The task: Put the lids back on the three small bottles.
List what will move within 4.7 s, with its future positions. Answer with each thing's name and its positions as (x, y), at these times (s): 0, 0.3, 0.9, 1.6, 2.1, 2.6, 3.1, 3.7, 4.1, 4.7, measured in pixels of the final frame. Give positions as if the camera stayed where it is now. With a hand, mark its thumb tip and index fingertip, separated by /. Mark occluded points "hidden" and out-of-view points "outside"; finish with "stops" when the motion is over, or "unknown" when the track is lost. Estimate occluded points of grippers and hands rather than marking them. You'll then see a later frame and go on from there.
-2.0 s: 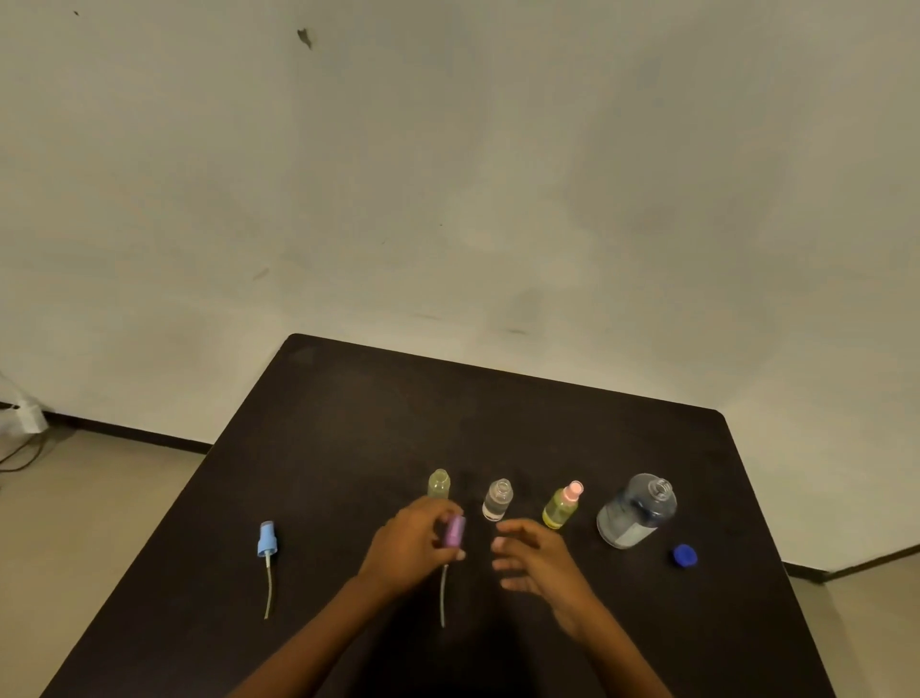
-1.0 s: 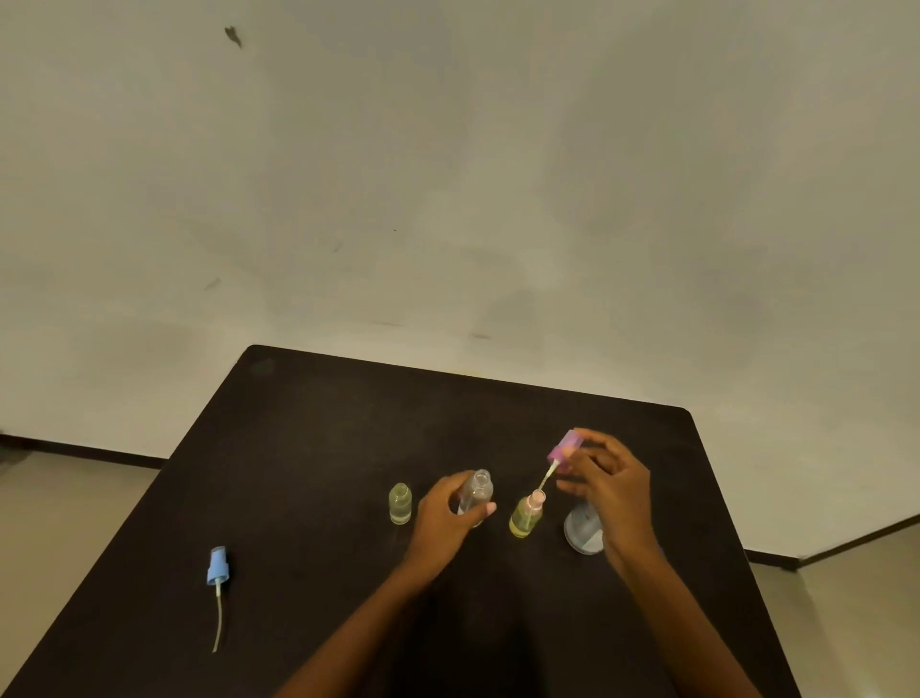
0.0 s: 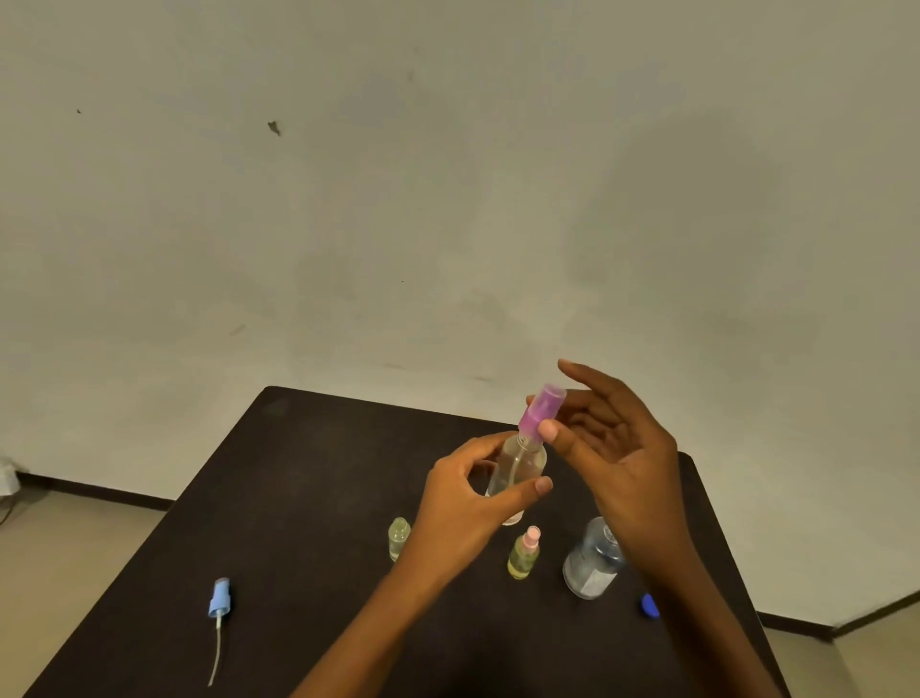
purple spray top with tube: (542, 412) (541, 420) (541, 422) (548, 423) (545, 422) (542, 422) (540, 429) (551, 431) (536, 432) (520, 436)
left hand: (547, 474)/(533, 428) (549, 473)/(531, 426) (551, 479)/(532, 431) (557, 484)/(541, 439) (555, 482)/(539, 434) (552, 483)/(535, 435) (554, 486)/(539, 439) (559, 491)/(541, 440) (550, 489)/(540, 440) (538, 491)/(528, 450)
right hand: (545, 428)/(566, 365) (542, 436)/(562, 370) (519, 445)/(551, 376) (524, 447)/(549, 363) (521, 448)/(555, 371) (526, 448)/(552, 369) (527, 450)/(557, 376) (533, 460)/(556, 369) (532, 449)/(547, 378) (511, 461)/(553, 433)

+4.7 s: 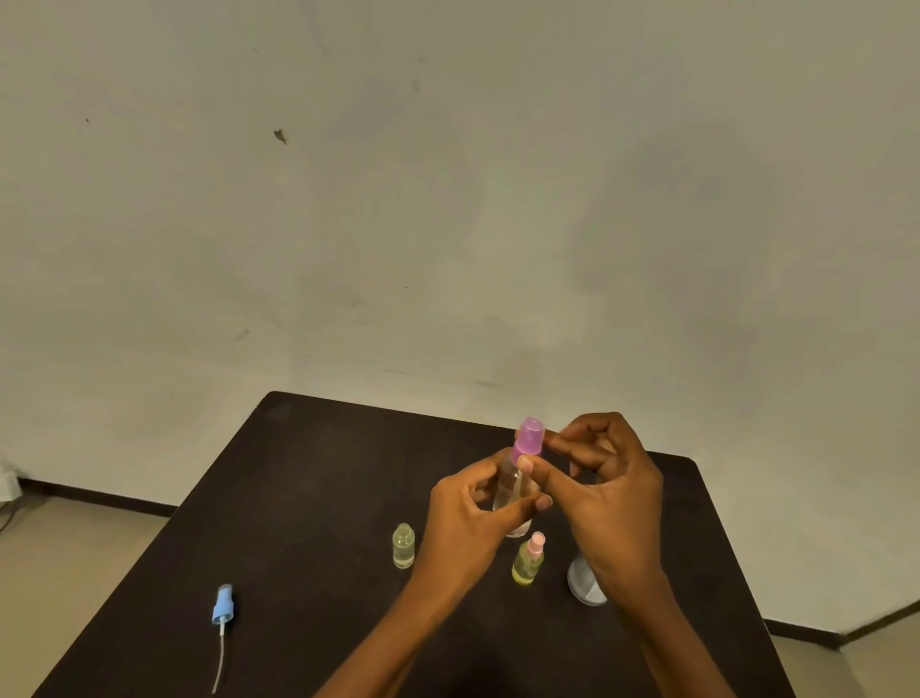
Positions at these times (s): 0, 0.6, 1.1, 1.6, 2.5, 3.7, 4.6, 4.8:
purple spray top with tube: (528, 439) (479, 494) (465, 527) (456, 529) (456, 529) hidden hidden hidden
small clear bottle: (515, 492) (472, 532) (457, 557) (461, 565) stops
light blue spray top with tube: (223, 604) (223, 604) (210, 597) (335, 549) (461, 504) (539, 337) (494, 388) (495, 391)
small yellowish clear bottle: (404, 545) (404, 545) (404, 545) (404, 545) (404, 541) (500, 461) stops
left hand: (545, 495)/(535, 454) (301, 565)/(289, 530) (240, 616)/(227, 577) (381, 568)/(375, 529) (417, 551)/(411, 526) (527, 471)/(517, 434) (527, 464)/(516, 421) (527, 466)/(518, 423)
right hand: (518, 465)/(560, 437) (469, 499)/(492, 471) (461, 528)/(472, 506) (425, 527)/(437, 504) (488, 516)/(490, 497) (545, 357)/(561, 308) (515, 422)/(526, 356) (512, 423)/(521, 357)

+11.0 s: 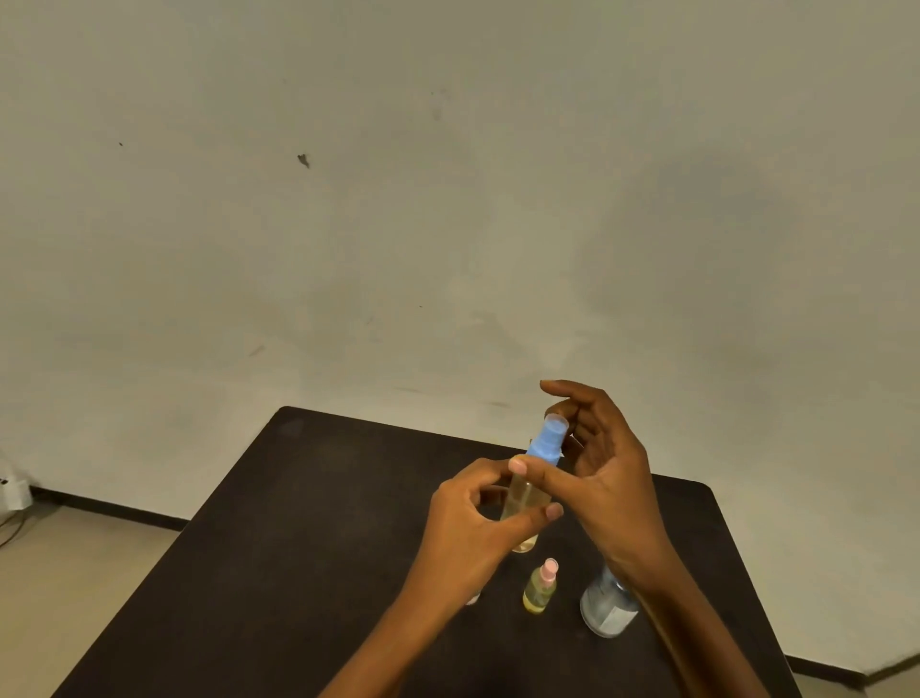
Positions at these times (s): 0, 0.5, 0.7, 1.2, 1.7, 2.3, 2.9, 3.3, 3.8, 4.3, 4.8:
light blue spray top with tube: (548, 440) (540, 440) (545, 439) (534, 439) (540, 432) (540, 429) (541, 428) (531, 427) (528, 428) (524, 430) (515, 444)
small yellowish clear bottle: (526, 502) (521, 497) (524, 501) (519, 497) (521, 497) (523, 495) (523, 491) (516, 483) (513, 481) (515, 485) (506, 494)
left hand: (559, 501)/(541, 462) (551, 497)/(536, 454) (555, 502)/(540, 461) (551, 495)/(536, 453) (556, 494)/(542, 454) (557, 490)/(542, 452) (557, 489)/(540, 451) (549, 481)/(535, 442) (545, 478)/(532, 442) (545, 476)/(540, 446) (561, 481)/(555, 485)
right hand: (510, 462)/(545, 390) (537, 453)/(554, 373) (520, 455)/(543, 381) (538, 454)/(549, 376) (503, 449)/(551, 376) (507, 451)/(546, 375) (510, 451)/(547, 368) (539, 438)/(550, 357) (529, 450)/(543, 373) (516, 452)/(543, 379) (526, 460)/(525, 375)

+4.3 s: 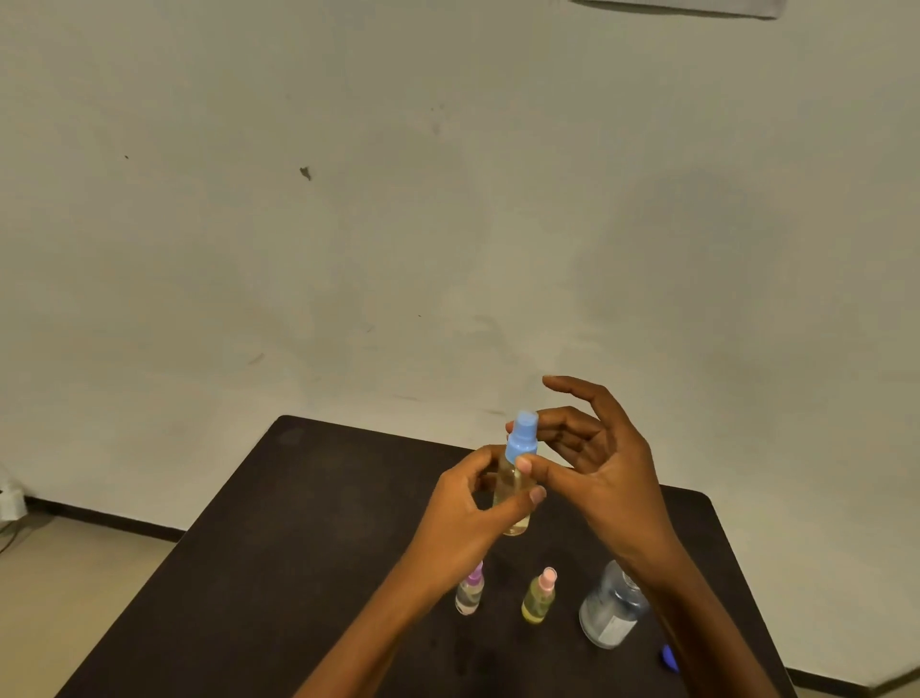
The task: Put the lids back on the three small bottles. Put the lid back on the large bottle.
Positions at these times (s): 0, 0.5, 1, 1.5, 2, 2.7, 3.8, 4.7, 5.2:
light blue spray top with tube: (522, 438) (513, 451) (511, 447) (521, 499) (511, 498) (450, 514) (397, 561) stops
small yellowish clear bottle: (513, 492) (505, 501) (500, 491) (503, 556) (471, 552) (440, 548) (395, 584) stops
large clear bottle with white label: (614, 606) (614, 606) (614, 606) (614, 606) (614, 606) (614, 606) (614, 606) (614, 606) (632, 591)
left hand: (544, 483)/(538, 453) (559, 488)/(553, 492) (536, 480)/(536, 489) (556, 581)/(532, 586) (530, 562)/(541, 549) (465, 543)/(454, 520) (405, 587)/(400, 555) (485, 626)/(480, 582) (666, 617)/(620, 544)
right hand: (514, 459)/(541, 387) (524, 466)/(523, 384) (504, 467)/(528, 397) (477, 508)/(513, 529) (484, 500)/(518, 528) (434, 529)/(461, 515) (523, 608)/(536, 590) (623, 686)/(621, 672) (672, 667)/(651, 620)

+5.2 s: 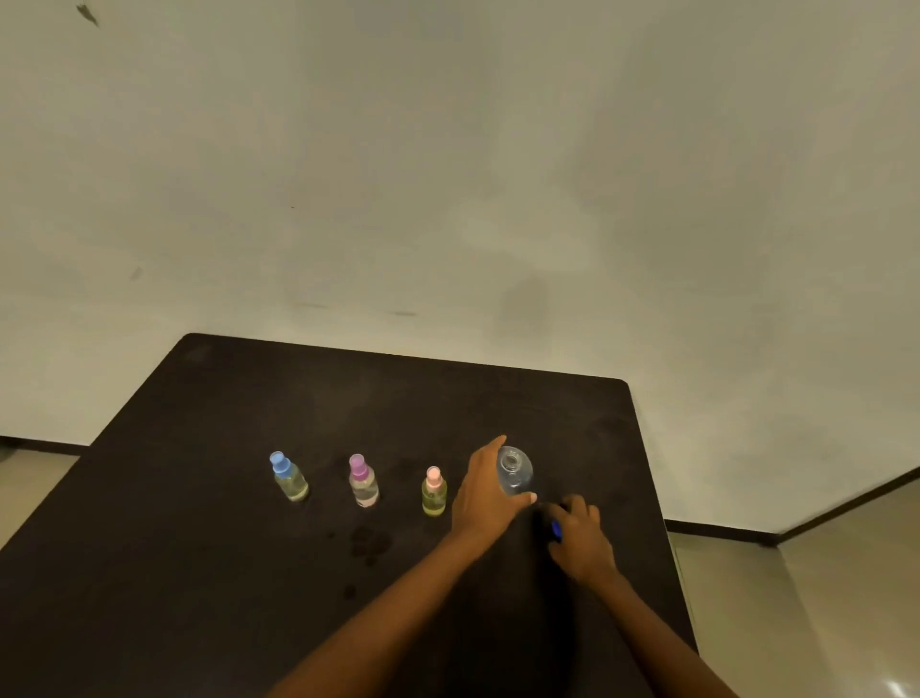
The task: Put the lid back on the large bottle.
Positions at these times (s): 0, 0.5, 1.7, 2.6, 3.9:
dark blue screw cap: (556, 528) (581, 500) (531, 466) stops
large clear bottle with white label: (510, 475) (524, 493) stops
left hand: (537, 495)/(503, 433) (545, 512)/(519, 452) stops
right hand: (553, 536)/(542, 499) (573, 508)/(573, 491) (521, 473)/(525, 453) (513, 467)/(519, 453) (515, 463)/(528, 449)

